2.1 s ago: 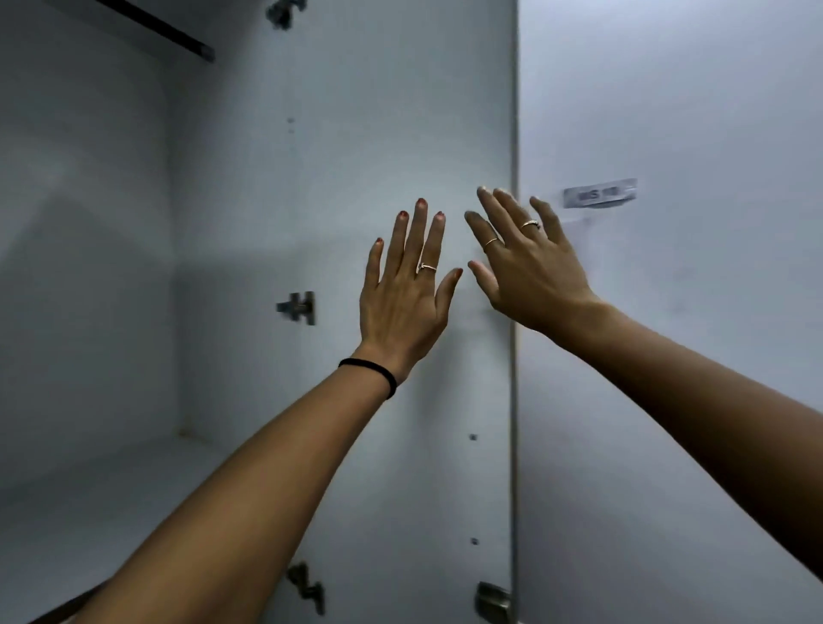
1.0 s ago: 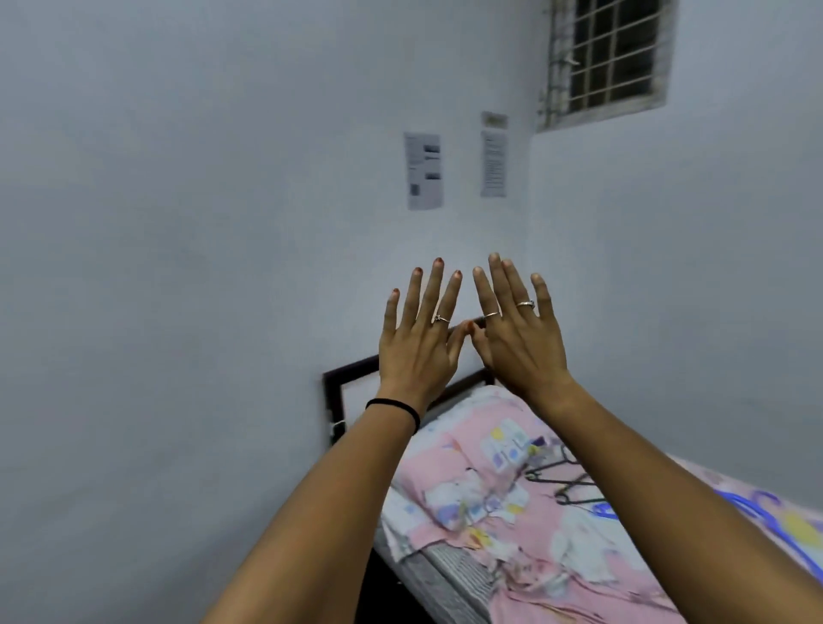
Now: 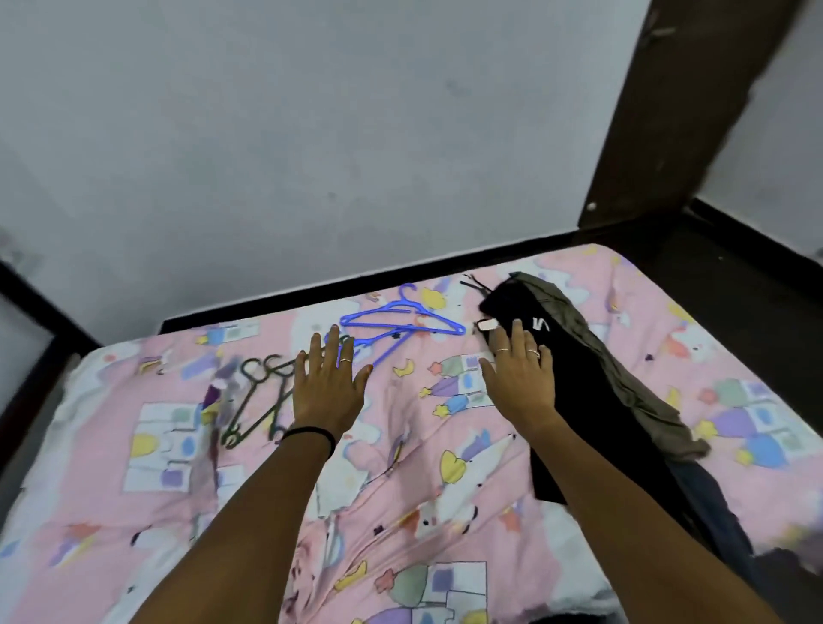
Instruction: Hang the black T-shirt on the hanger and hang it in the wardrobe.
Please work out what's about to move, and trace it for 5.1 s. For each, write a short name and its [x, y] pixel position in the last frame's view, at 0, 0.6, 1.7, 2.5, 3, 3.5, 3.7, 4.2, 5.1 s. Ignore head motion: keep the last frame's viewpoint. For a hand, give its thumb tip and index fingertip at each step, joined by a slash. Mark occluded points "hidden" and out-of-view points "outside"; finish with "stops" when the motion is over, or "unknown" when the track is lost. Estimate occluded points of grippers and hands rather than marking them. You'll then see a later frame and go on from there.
black NASA T-shirt: [585, 386] [585, 386] [585, 386] [536, 400] [417, 419] [426, 429] [426, 429] [439, 430] [354, 433]
left hand: [365, 372]/[347, 347] [486, 339]/[462, 351] [500, 418]/[498, 409] [434, 411]/[442, 399] [399, 435]/[409, 415] [377, 507]/[402, 490] [372, 504]/[402, 499] [383, 504]/[423, 505] [273, 395]/[283, 404]
right hand: [484, 355]/[503, 321] [558, 371]/[578, 360] [616, 484]/[634, 485] [547, 486]/[550, 478] [353, 486]/[352, 483] [462, 520]/[490, 520] [461, 521]/[486, 526] [463, 526]/[473, 528] [421, 572]/[429, 557]

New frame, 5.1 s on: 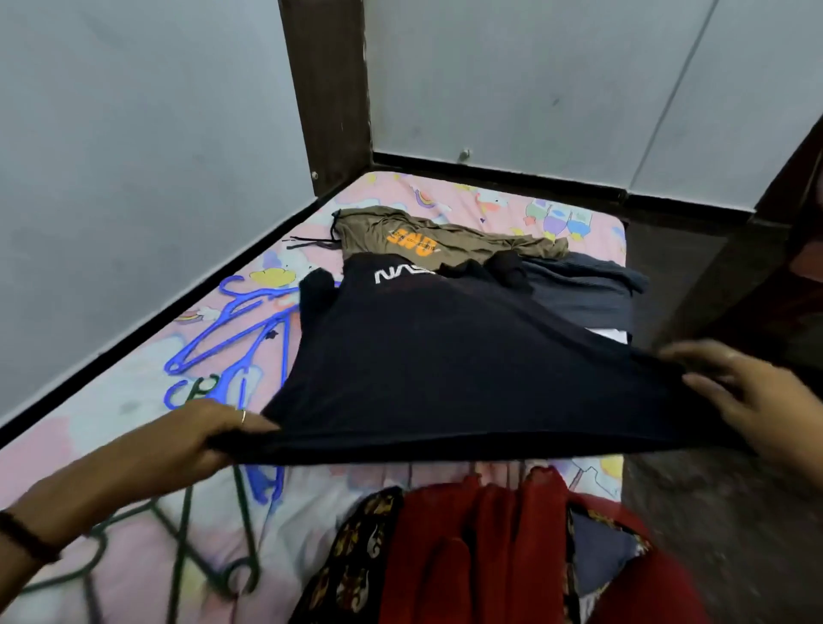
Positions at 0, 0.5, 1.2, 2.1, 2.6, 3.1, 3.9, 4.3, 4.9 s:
black NASA T-shirt: [444, 360] [425, 514] [433, 484] [433, 484] [433, 484] [433, 484] [448, 455] [441, 443] [427, 439]
blue plastic hanger: [251, 392] [251, 392] [251, 392] [234, 392] [260, 347] [464, 371] [513, 320] [494, 310] [399, 314]
left hand: [251, 447]/[299, 428] outside [190, 532]/[174, 539] [214, 458]/[217, 460] [138, 447]/[159, 439] [332, 372]/[349, 371] [390, 323]/[380, 331] [378, 315]/[374, 327] [378, 305]/[370, 303]
right hand: [667, 382]/[653, 366] outside [398, 585]/[404, 531] [390, 584]/[396, 527] [389, 441]/[408, 377] [470, 334]/[481, 331] [501, 292]/[512, 283] [483, 285]/[489, 274] [396, 289]/[401, 277]

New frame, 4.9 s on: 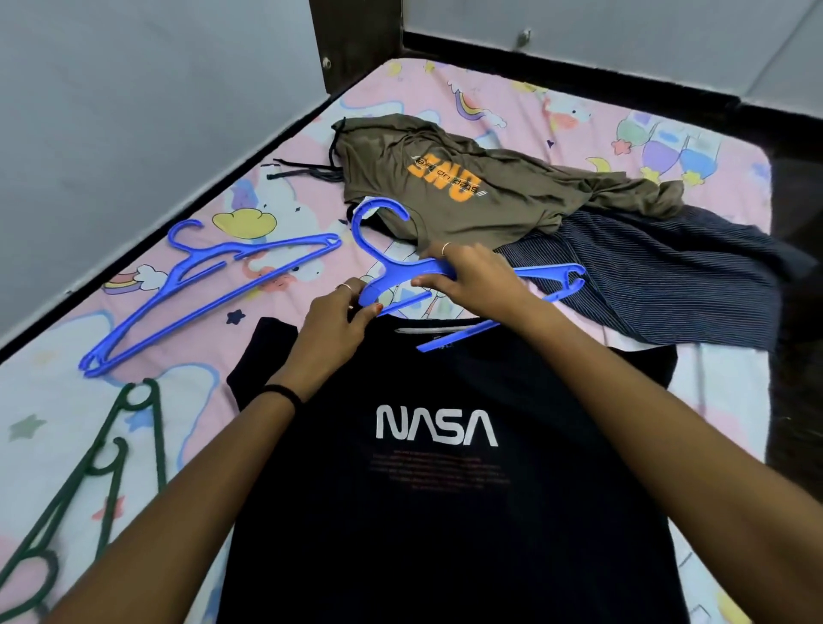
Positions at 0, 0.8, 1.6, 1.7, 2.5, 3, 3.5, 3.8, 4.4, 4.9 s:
black NASA T-shirt: [444, 489] [442, 490] [440, 490] [441, 487] outside hidden hidden hidden outside hidden
blue plastic hanger: [418, 293] [424, 306] [440, 288] [452, 271] hidden hidden hidden hidden hidden hidden
left hand: [382, 301]/[371, 293] [383, 301]/[372, 293] [397, 279]/[378, 289] [405, 259]/[394, 258] unknown
right hand: [413, 278]/[423, 254] [503, 367]/[516, 341] [544, 340]/[525, 335] [536, 394]/[527, 388] unknown

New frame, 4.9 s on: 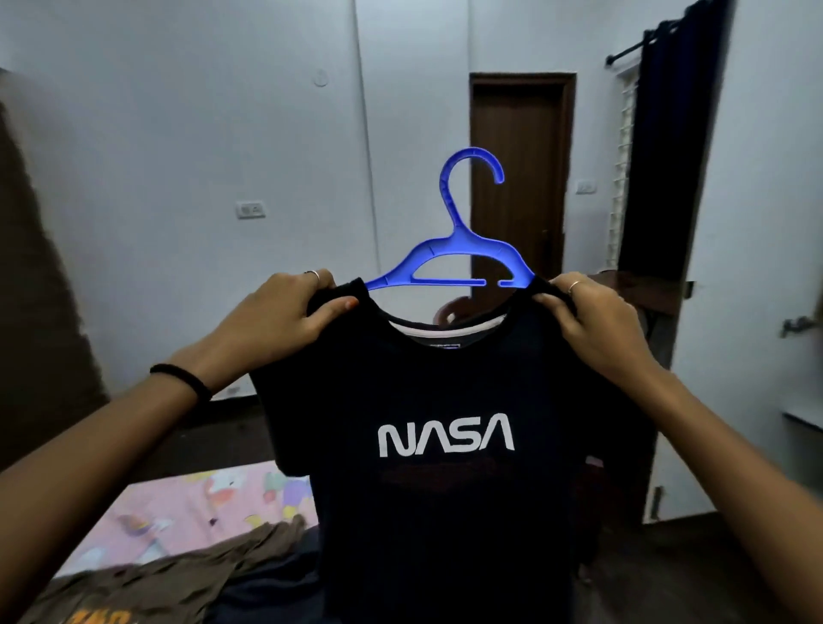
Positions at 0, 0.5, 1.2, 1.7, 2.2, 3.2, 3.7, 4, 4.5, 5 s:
black NASA T-shirt: [447, 489] [611, 383] outside outside outside outside outside outside outside outside
blue plastic hanger: [460, 261] [677, 76] outside outside outside outside outside outside outside outside
left hand: [352, 299]/[324, 313] [538, 154]/[513, 164] outside outside outside outside outside outside outside outside
right hand: [541, 294]/[545, 295] [763, 133]/[761, 135] outside outside outside outside outside outside outside outside

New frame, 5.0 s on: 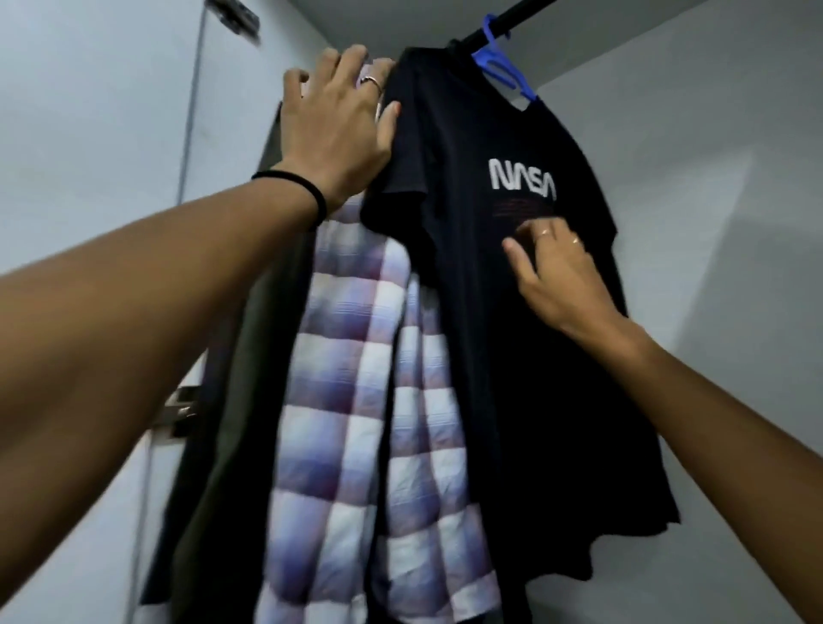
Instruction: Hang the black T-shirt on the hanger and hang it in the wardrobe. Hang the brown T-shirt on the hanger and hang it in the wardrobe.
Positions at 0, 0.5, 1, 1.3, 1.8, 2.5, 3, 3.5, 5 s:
left hand: [392, 100]/[380, 55] outside unknown
right hand: [505, 242]/[519, 235] outside unknown

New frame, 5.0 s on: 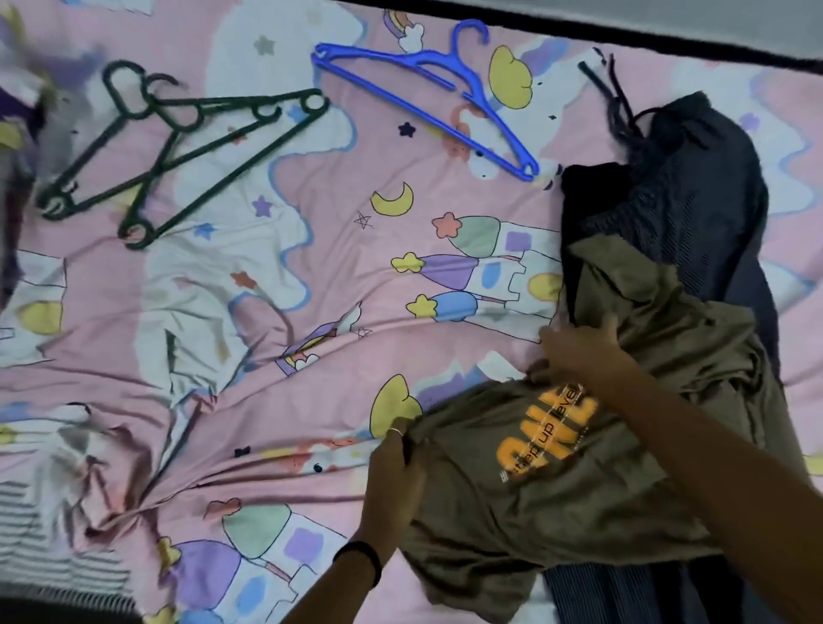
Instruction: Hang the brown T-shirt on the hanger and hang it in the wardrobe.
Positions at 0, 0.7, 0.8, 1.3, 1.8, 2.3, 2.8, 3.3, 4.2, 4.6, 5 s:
blue plastic hanger: [437, 96] [437, 96] [437, 96] [437, 96] [437, 96] [437, 96] [437, 96] [437, 96] [471, 208] [435, 224] [408, 212]
brown T-shirt with orange print: [592, 457] [742, 361] outside hidden hidden [326, 506] [362, 383] [369, 407] stops

